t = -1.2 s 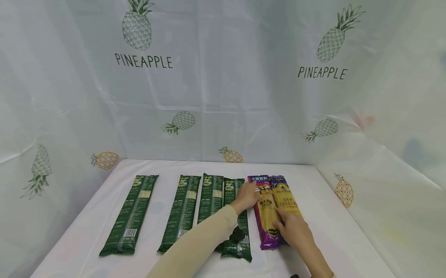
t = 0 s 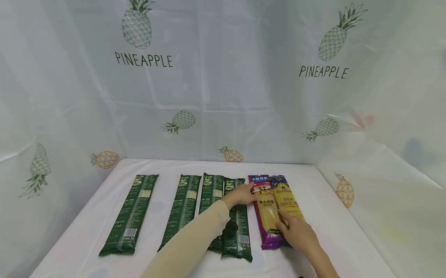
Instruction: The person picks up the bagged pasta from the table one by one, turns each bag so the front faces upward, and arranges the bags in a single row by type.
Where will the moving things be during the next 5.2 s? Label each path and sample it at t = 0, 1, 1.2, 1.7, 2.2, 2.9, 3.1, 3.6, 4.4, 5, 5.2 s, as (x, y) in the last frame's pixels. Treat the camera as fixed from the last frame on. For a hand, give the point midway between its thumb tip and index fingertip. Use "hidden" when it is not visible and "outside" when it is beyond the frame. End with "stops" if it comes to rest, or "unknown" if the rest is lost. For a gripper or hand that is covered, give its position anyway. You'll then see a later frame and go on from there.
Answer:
green Olivoilà spaghetti bag: (236, 218) (236, 218) (236, 218) (237, 217) (238, 216) (238, 215) (238, 212) (227, 201) stops
left hand: (258, 191) (228, 185) (228, 188) (231, 190) (237, 190) (237, 187) (235, 183) (222, 170) (223, 174) (228, 173) (228, 174)
right hand: (280, 220) (250, 224) (246, 226) (240, 230) (241, 228) (242, 227) (242, 225) (235, 210) stops

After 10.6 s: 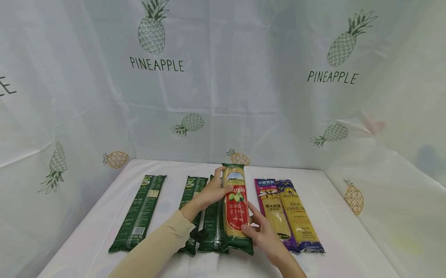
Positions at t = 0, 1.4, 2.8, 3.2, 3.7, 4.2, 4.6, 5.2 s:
green Olivoilà spaghetti bag: (236, 208) (252, 214) stops
left hand: (230, 177) (247, 190) (248, 192) (248, 192) (248, 192) (246, 192) (241, 190) (211, 183)
right hand: (245, 216) (260, 219) (260, 222) (260, 222) (260, 222) (258, 222) (245, 221) (227, 221)

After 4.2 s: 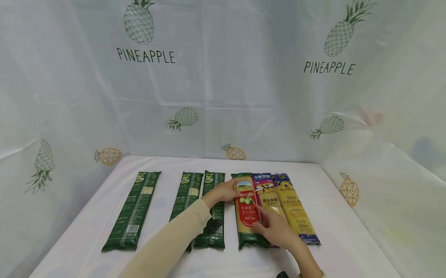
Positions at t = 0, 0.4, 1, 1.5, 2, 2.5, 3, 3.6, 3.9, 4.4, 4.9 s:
green Olivoilà spaghetti bag: (213, 209) (213, 209) (213, 209) (212, 209) (213, 208) (213, 207) (206, 197) (208, 196) stops
left hand: (242, 187) (236, 186) (206, 179) (210, 184) (214, 182) (214, 182) (204, 167) (204, 166) (205, 168) (210, 167) (208, 166)
right hand: (254, 218) (240, 217) (222, 218) (214, 222) (215, 221) (216, 219) (212, 210) (216, 203) (216, 203) (214, 203) (218, 199)

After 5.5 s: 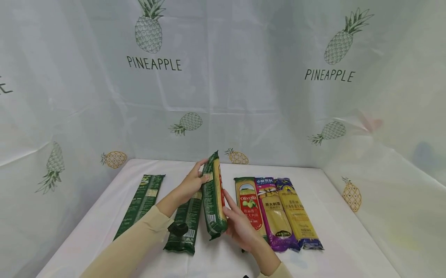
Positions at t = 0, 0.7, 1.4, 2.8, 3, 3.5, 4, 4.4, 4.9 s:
green Olivoilà spaghetti bag: (214, 195) (214, 196) (214, 198) (212, 203) (212, 203) (211, 205) (215, 209) (220, 211) (225, 212)
left hand: (209, 168) (209, 168) (213, 170) (211, 173) (211, 172) (210, 173) (211, 177) (219, 180) (222, 185)
right hand: (224, 200) (221, 201) (216, 204) (217, 209) (217, 208) (215, 210) (222, 217) (226, 220) (231, 220)

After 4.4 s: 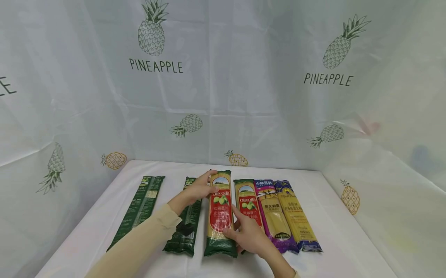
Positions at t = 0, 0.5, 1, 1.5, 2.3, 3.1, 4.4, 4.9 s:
left hand: (219, 181) (222, 186) (224, 189) (224, 189) (224, 190) (218, 189) (182, 184) (189, 186)
right hand: (226, 221) (231, 221) (231, 223) (233, 224) (231, 225) (230, 223) (190, 222) (190, 224)

